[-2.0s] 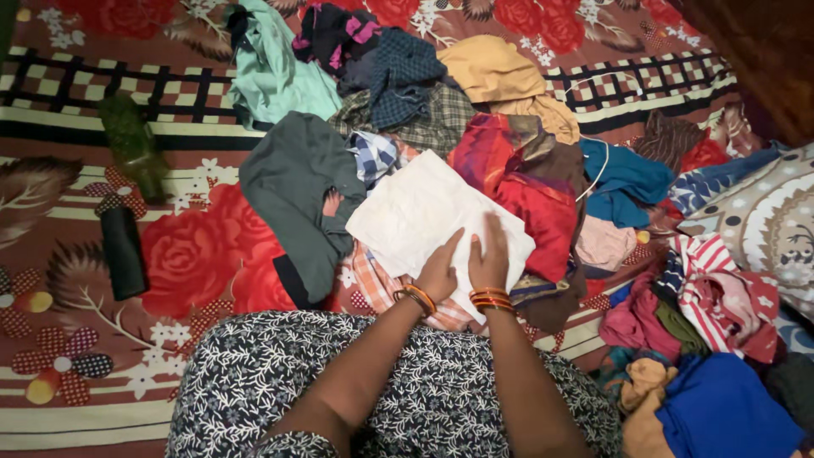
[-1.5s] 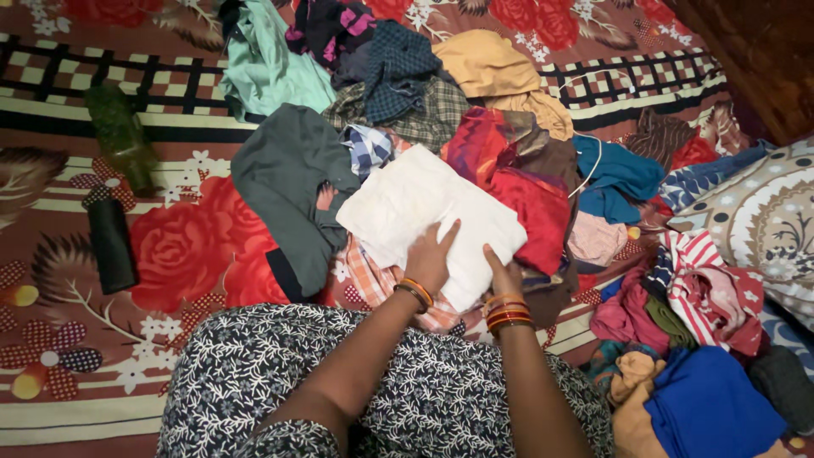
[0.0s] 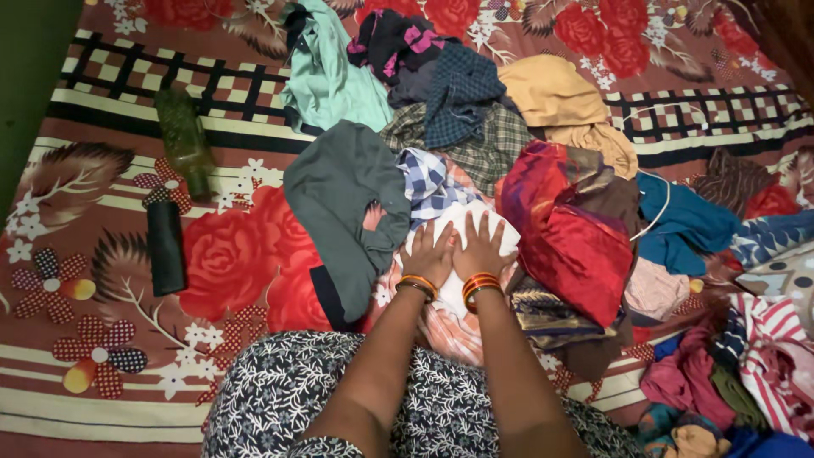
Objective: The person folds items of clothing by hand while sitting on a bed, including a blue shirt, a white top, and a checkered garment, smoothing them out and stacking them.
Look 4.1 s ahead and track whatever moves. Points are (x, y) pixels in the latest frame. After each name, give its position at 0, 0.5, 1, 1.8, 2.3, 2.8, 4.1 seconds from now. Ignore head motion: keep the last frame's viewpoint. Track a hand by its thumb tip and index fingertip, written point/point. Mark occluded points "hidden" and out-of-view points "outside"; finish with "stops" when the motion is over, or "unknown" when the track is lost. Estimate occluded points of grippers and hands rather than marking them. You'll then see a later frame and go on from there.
white top: (460, 248) (464, 252) (483, 279) (806, 443) outside outside outside
blue and white checkered garment: (432, 182) (432, 182) (432, 182) (432, 182) (432, 182) (432, 182) (452, 245)
left hand: (452, 247)/(449, 224) (457, 256)/(454, 229) (441, 247)/(435, 219) (645, 349)/(633, 299) outside/(760, 406) outside/(718, 401) (422, 230)/(409, 220)
right hand: (456, 236)/(470, 214) (479, 240)/(505, 221) (462, 269)/(500, 251) (717, 384)/(729, 352) outside outside (525, 303)/(553, 267)

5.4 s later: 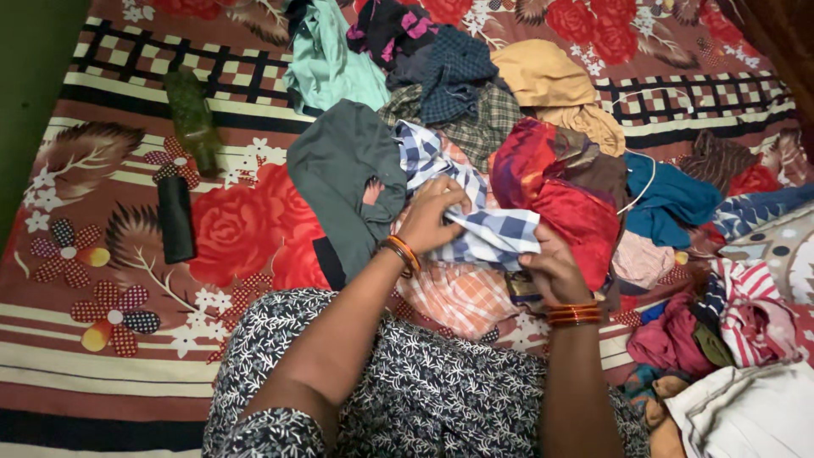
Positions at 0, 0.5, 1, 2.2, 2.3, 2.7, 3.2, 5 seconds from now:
blue and white checkered garment: (473, 216) (492, 242) (568, 258) (503, 269) (495, 271) (513, 271) (551, 296) (513, 88)
left hand: (463, 225)/(467, 203) (452, 241)/(459, 221) (420, 186)/(420, 179) (474, 231)/(489, 205) (485, 238)/(496, 199) (496, 261)/(509, 200) (470, 267)/(485, 210) unknown
right hand: (522, 257)/(511, 223) (572, 246)/(572, 236) outside (535, 249)/(566, 207) (497, 252)/(512, 217) (631, 247)/(627, 242) (757, 345)/(743, 335) outside

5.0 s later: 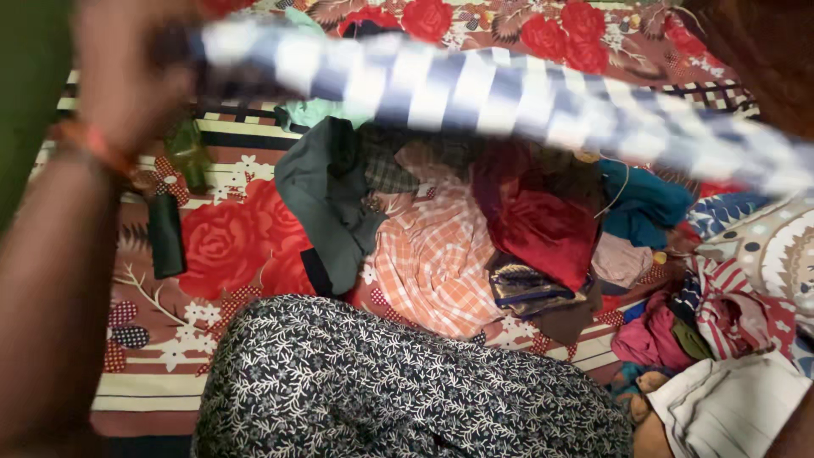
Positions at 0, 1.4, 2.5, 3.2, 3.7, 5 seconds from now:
blue and white checkered garment: (490, 95) (457, 206) (469, 210) (488, 224) (464, 226) (401, 182)
right hand: (805, 313)/(800, 312) (529, 216)/(546, 192) (662, 262)/(648, 250) (484, 267)/(473, 234) (415, 279)/(423, 258) (539, 240)/(488, 203)

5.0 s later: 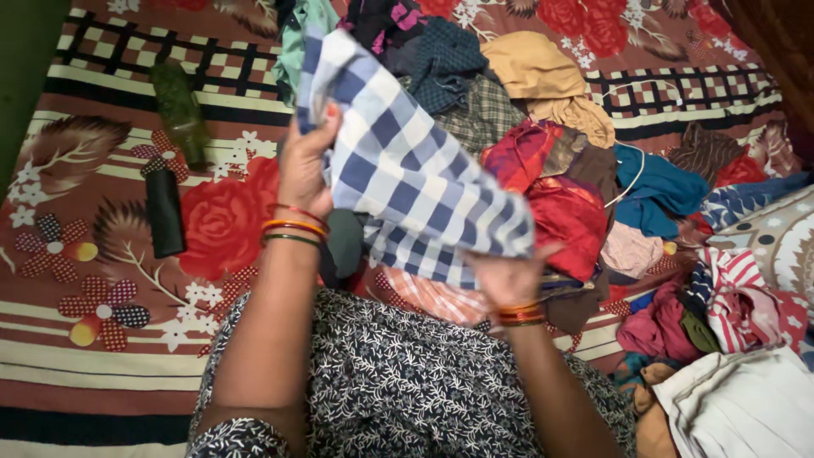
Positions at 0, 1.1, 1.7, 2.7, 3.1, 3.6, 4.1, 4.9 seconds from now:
blue and white checkered garment: (413, 172) (447, 184) (451, 188) (463, 218) (442, 235) (427, 236) stops
left hand: (342, 114)/(336, 82) (276, 116)/(232, 74) (276, 125)/(242, 86) (376, 166)/(372, 185) (371, 201)/(366, 195) (409, 253)/(410, 217) (407, 250)/(406, 212) (457, 240)/(463, 232)
right hand: (557, 241)/(502, 197) (452, 265)/(450, 252) (626, 257)/(609, 243) (447, 247)/(451, 206) (400, 281)/(398, 245) (449, 258)/(461, 222) (487, 264)/(506, 246) (451, 253)/(474, 215)

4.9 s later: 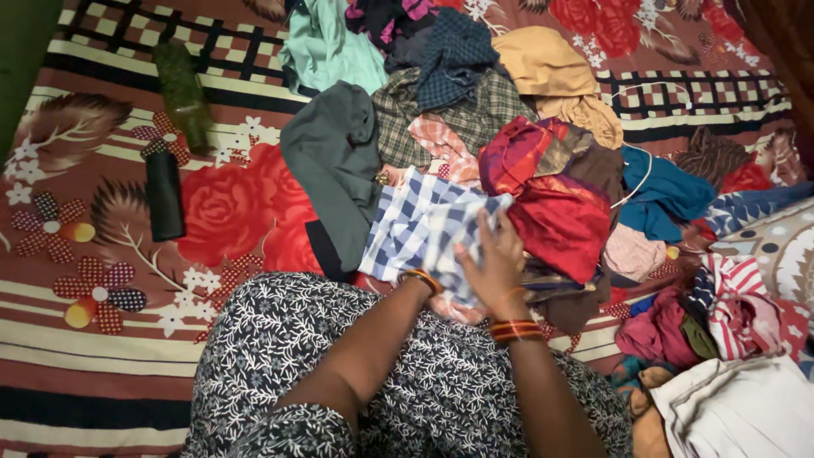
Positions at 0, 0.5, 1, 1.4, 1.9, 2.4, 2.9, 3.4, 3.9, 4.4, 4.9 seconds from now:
blue and white checkered garment: (432, 232) (433, 233) (437, 234) (438, 227) (484, 202) (531, 214) (734, 347) (802, 390) (786, 391) (755, 393) (757, 402)
left hand: (459, 238)/(464, 230) (428, 221)/(413, 201) (428, 229)/(429, 215) (448, 217)/(442, 221) (457, 186)/(479, 193) (502, 243)/(508, 224) (649, 366)/(662, 321) (714, 403)/(757, 358) (693, 398)/(716, 355) (564, 288)/(566, 262) (382, 174)/(383, 162)
right hand: (457, 252)/(481, 215) (450, 258)/(481, 221) (476, 247)/(491, 229) (451, 249)/(462, 227) (509, 224)/(505, 203) (558, 227)/(542, 210) (766, 356)/outside (783, 385)/outside (735, 362)/(759, 357) (739, 362)/(772, 360) (552, 240)/(580, 215)

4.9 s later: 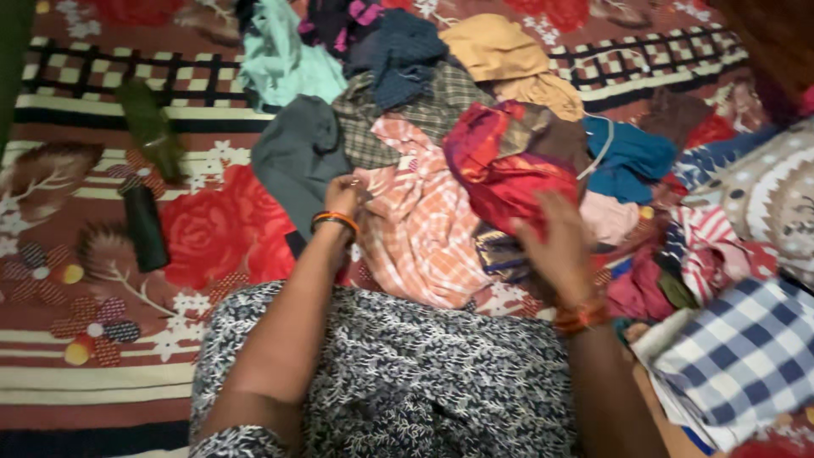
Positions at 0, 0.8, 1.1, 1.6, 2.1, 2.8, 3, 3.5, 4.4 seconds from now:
small gold hair clip: hidden hidden (358, 165) (243, 223) hidden hidden hidden (154, 273) hidden
black remote control: (145, 228) (145, 228) (145, 228) (152, 221) (155, 237) (131, 239) (131, 239) (141, 237) (155, 234)
green bottle: (151, 127) (151, 127) (151, 127) (151, 127) (151, 127) (156, 108) (138, 136) (145, 188) (194, 233)
left hand: (360, 182)/(359, 170) (365, 175)/(353, 163) (326, 153)/(326, 146) (187, 245)/(134, 235) (155, 264)/(160, 256) (195, 161)/(195, 146) (159, 156)/(142, 137) (159, 190)/(126, 162) (154, 251)/(136, 226)
right hand: (521, 223)/(545, 194) (379, 189)/(373, 180) (368, 176)/(365, 167) (250, 219)/(242, 217) (252, 225)/(244, 219) (264, 243)/(259, 225) (247, 224)/(249, 192) (168, 231)/(170, 191) (195, 238)/(197, 207)

